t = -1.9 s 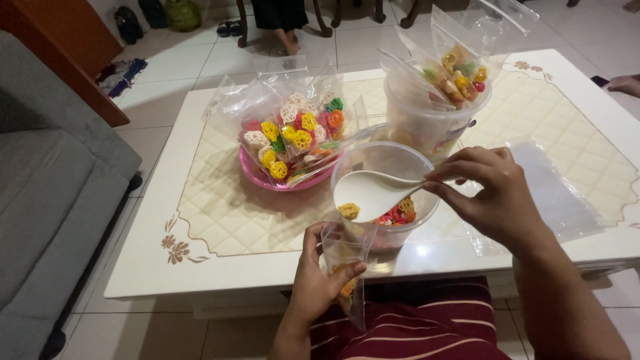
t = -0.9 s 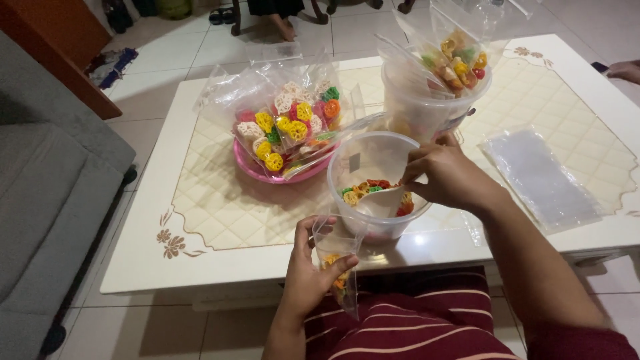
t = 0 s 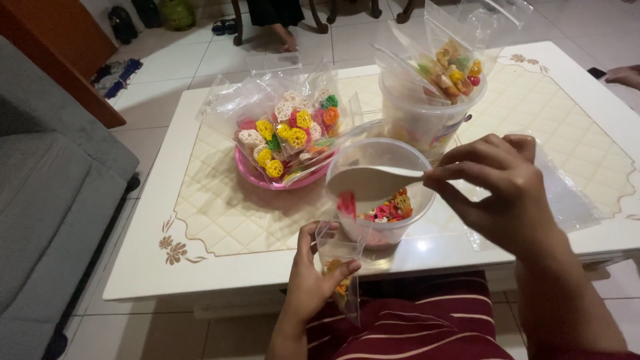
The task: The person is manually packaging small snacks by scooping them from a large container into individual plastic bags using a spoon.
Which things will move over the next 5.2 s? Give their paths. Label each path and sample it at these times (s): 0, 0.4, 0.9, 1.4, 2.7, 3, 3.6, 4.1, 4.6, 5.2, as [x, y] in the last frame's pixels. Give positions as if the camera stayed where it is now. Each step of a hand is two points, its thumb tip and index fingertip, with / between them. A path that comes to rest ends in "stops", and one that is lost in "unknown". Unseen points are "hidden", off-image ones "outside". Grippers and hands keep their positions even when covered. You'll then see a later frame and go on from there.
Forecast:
white plastic spoon: [380, 181] [391, 202] [391, 203] [383, 181] [398, 162] stops
small clear plastic snack bag: [341, 270] [339, 271] [337, 272] [340, 273] [327, 267] [337, 254] [391, 202] [368, 227] [371, 242] [366, 241]
left hand: [359, 262]/[332, 228] [356, 264]/[327, 228] [355, 264]/[327, 229] [358, 263]/[329, 231] [259, 258]/[309, 202] [322, 229]/[331, 185] [352, 236]/[359, 205] [381, 248]/[375, 232] [377, 253]/[370, 238] [361, 232]/[367, 229]
right hand: [423, 185]/[428, 181] [407, 194]/[403, 195] [408, 191]/[408, 190] [423, 183]/[427, 176] [381, 294]/[359, 228] [367, 291]/[352, 254] [398, 232]/[394, 207] [386, 248]/[380, 229] [371, 249]/[372, 249] [369, 235]/[381, 250]

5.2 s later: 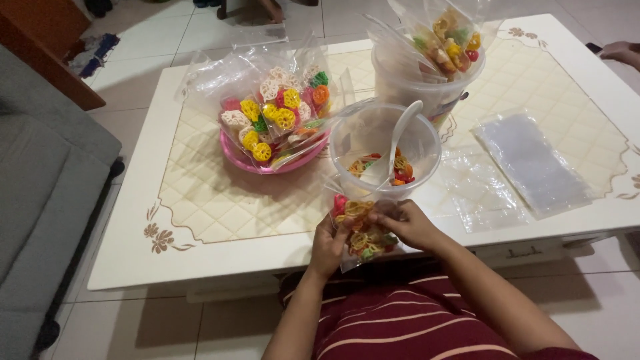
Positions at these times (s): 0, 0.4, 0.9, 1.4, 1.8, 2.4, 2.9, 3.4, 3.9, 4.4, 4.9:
small clear plastic snack bag: [360, 224] [359, 213] [357, 233] [353, 228] [348, 217] [340, 213] [338, 214] [339, 216] [345, 218] stops
left hand: [354, 215]/[360, 212] [353, 210]/[359, 211] [353, 216]/[350, 231] [336, 210]/[339, 224] [368, 239]/[355, 220] [358, 246]/[341, 215] [359, 246]/[347, 215] [354, 234]/[341, 216] [359, 233]/[352, 219] stops
right hand: [363, 219]/[375, 233] [363, 229]/[371, 236] [358, 231]/[358, 228] [361, 246]/[356, 216] [362, 238]/[364, 224] [367, 234]/[366, 227] [360, 236]/[369, 238] [362, 231]/[371, 238] [361, 231]/[364, 232] [357, 231]/[377, 235] [356, 230]/[372, 234]

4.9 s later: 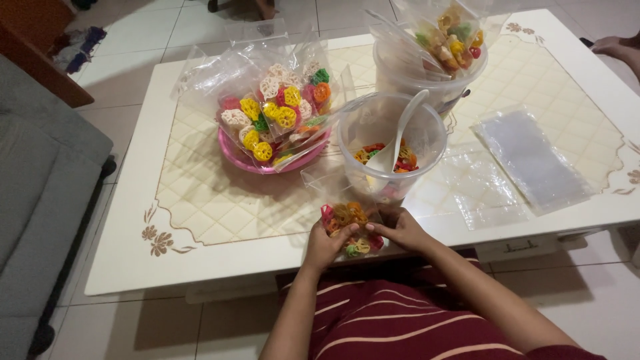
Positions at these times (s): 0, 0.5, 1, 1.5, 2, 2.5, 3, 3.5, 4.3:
left hand: [362, 228]/[350, 215] [361, 230]/[351, 215] [360, 229]/[351, 213] [361, 229]/[351, 213] [361, 231]/[351, 216] [341, 217]/[346, 229] [344, 200]/[334, 209] [330, 201]/[330, 210] [336, 206]/[332, 209]
right hand: [358, 228]/[374, 231] [358, 229]/[375, 232] [359, 227]/[367, 230] [364, 227]/[367, 229] [363, 228]/[367, 231] [358, 231]/[379, 242] [342, 204]/[343, 199] [346, 203]/[348, 209] [343, 219]/[344, 201]

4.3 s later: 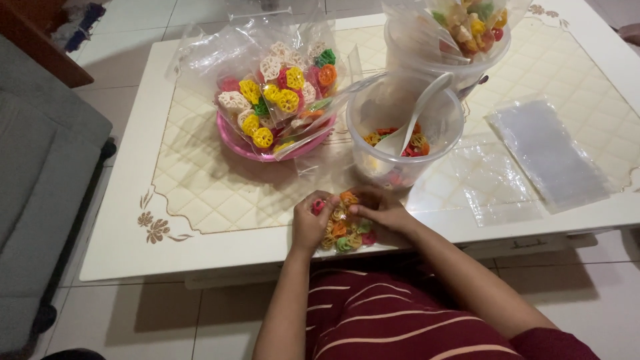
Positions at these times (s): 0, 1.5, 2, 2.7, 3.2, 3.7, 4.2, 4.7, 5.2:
small clear plastic snack bag: [343, 215] [340, 235] [347, 253] stops
left hand: [340, 199]/[336, 202] [312, 195]/[314, 197] [346, 215]/[344, 217] [345, 213]/[343, 218] [348, 217]/[344, 220] [340, 212]/[338, 218] [342, 214]/[339, 224] [334, 207]/[338, 220] [352, 211]/[348, 218]
right hand: [347, 212]/[349, 194] [366, 241]/[358, 220] [348, 207]/[350, 205] [349, 210]/[351, 210] [349, 216]/[352, 216] [352, 208]/[351, 211] [351, 214]/[353, 211] [349, 213]/[350, 211] [347, 220]/[348, 215]

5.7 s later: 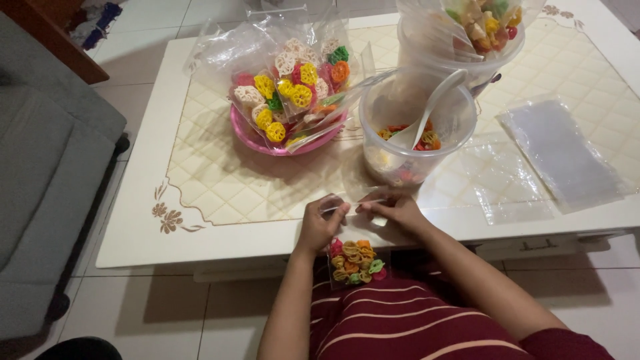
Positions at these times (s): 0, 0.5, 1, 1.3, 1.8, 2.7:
small clear plastic snack bag: [355, 248] [353, 248] [357, 247] [359, 246] [354, 253] outside
left hand: [351, 204]/[348, 215] [353, 206]/[349, 214] [353, 204]/[348, 214] [355, 207]/[351, 215] [361, 212]/[356, 217] [324, 189]/[339, 194]
right hand: [363, 205]/[362, 202] [360, 205]/[360, 202] [366, 196]/[362, 200] [370, 195]/[365, 205] [361, 212]/[360, 209] outside

